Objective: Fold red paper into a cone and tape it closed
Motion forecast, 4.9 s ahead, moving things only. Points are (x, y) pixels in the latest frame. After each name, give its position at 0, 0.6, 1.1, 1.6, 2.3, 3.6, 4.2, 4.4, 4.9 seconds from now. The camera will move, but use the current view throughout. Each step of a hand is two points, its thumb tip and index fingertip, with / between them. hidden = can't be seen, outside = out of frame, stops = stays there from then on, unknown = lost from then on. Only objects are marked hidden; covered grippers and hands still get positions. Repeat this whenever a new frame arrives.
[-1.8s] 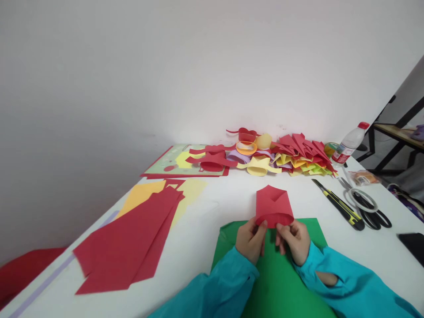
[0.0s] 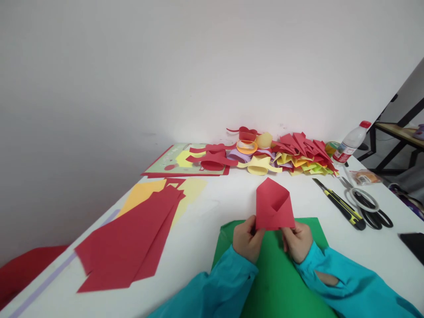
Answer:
folded red paper cone: (274, 207) (274, 208) (267, 207) (270, 211) (264, 198) (256, 189) (262, 189) (260, 186) (251, 173)
left hand: (264, 226)/(263, 233) (260, 231)/(250, 240) (256, 226)/(250, 235) (261, 224)/(253, 232) (243, 212)/(237, 219) (246, 218)/(250, 218) (252, 215)/(252, 217) (251, 214)/(251, 216) (254, 207)/(261, 201)
right hand: (279, 222)/(283, 243) (281, 224)/(283, 232) (287, 221)/(283, 217) (284, 222)/(276, 215) (295, 207)/(295, 195) (277, 211)/(278, 215) (279, 209)/(280, 213) (277, 209)/(280, 210) (272, 210)/(266, 198)

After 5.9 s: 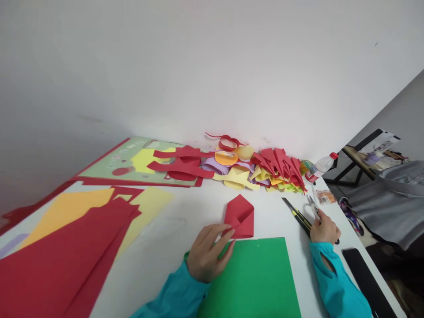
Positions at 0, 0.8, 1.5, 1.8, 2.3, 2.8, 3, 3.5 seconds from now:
white tape roll: (315, 211) (242, 202) (247, 201) (253, 198) (257, 200) (246, 198) (247, 202) (245, 207)
black-handled scissors: (335, 238) (335, 238) (335, 238) (335, 238) (335, 238) (335, 238) (335, 238) (321, 219)
left hand: (229, 238)/(236, 231) (232, 189)/(246, 197) (239, 201)/(249, 202) (246, 202)/(252, 206) (254, 209)/(260, 209) (247, 203)/(249, 202) (249, 204)/(251, 201) (255, 208)/(257, 213)
right hand: (317, 218)/(317, 211) (251, 222)/(246, 219) (249, 222)/(243, 218) (254, 219)/(248, 213) (258, 218)/(256, 214) (286, 215)/(285, 208) (318, 218)/(317, 214) (312, 221)/(313, 218)

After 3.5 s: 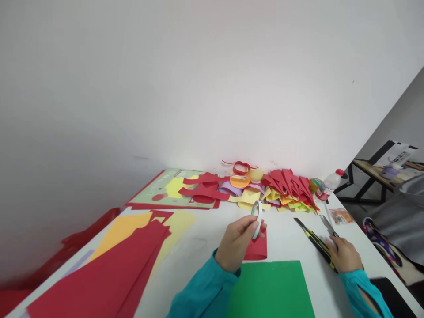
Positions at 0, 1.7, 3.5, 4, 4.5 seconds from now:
white tape roll: (256, 220) (263, 225) (276, 225) (276, 228) (277, 233)
left hand: (264, 221)/(266, 226) (258, 222)/(266, 226) (263, 237)/(261, 242) (263, 232)/(262, 237) (263, 228)/(261, 227)

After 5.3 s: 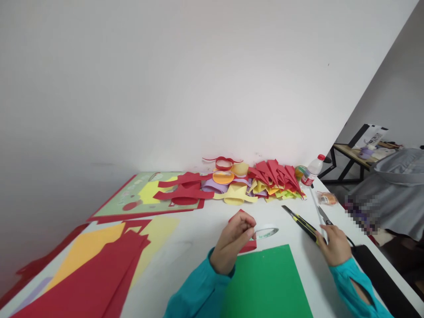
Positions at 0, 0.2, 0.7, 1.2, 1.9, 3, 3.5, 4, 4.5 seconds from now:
folded red paper cone: (246, 235) (246, 235) (246, 235) (246, 235) (246, 235) (235, 221) (239, 221) stops
white tape roll: (264, 233) (274, 241) (304, 214) stops
black-handled scissors: (329, 223) (335, 233) stops
small white piece of tape: hidden hidden hidden (256, 254) (253, 272) (252, 232) (243, 248) stops
left hand: (255, 229)/(254, 228) (263, 238)/(262, 236) (253, 235)/(255, 238) (245, 258)/(248, 260) (243, 276)/(252, 276) (241, 243)/(239, 249) (244, 248)/(243, 253) (245, 250)/(243, 250) (246, 250)/(244, 249)
right hand: (317, 234)/(318, 228) (289, 255)/(283, 237) (310, 219)/(308, 217) (266, 244)/(267, 254) (254, 272)/(262, 275) (256, 240)/(254, 237) (247, 248)/(247, 254) stops

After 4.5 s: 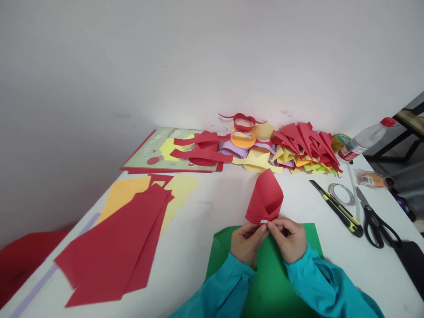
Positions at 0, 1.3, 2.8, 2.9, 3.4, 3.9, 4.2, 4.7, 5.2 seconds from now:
folded red paper cone: (266, 199) (266, 199) (266, 202) (267, 202) (266, 203) (270, 204) (273, 209) (275, 206) (263, 206)
left hand: (269, 228)/(266, 223) (266, 225)/(265, 225) (262, 220)/(261, 223) (263, 220)/(261, 223) (263, 220)/(264, 223) (269, 227)/(268, 224) (271, 229)/(272, 222) (268, 227)/(262, 215) (269, 227)/(261, 222)
right hand: (269, 223)/(267, 227) (269, 224)/(267, 229) (275, 223)/(279, 233) (275, 223)/(281, 232) (271, 227)/(277, 237) (275, 226)/(279, 235) (275, 229)/(268, 222) stops

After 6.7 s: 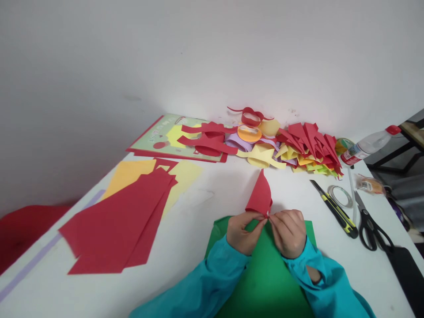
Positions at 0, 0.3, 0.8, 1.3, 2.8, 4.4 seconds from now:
right hand: (272, 220)/(268, 216) (271, 222)/(268, 218) (271, 220)/(269, 217) (270, 222)/(269, 219) (270, 221)/(268, 219) (242, 215)/(235, 212)

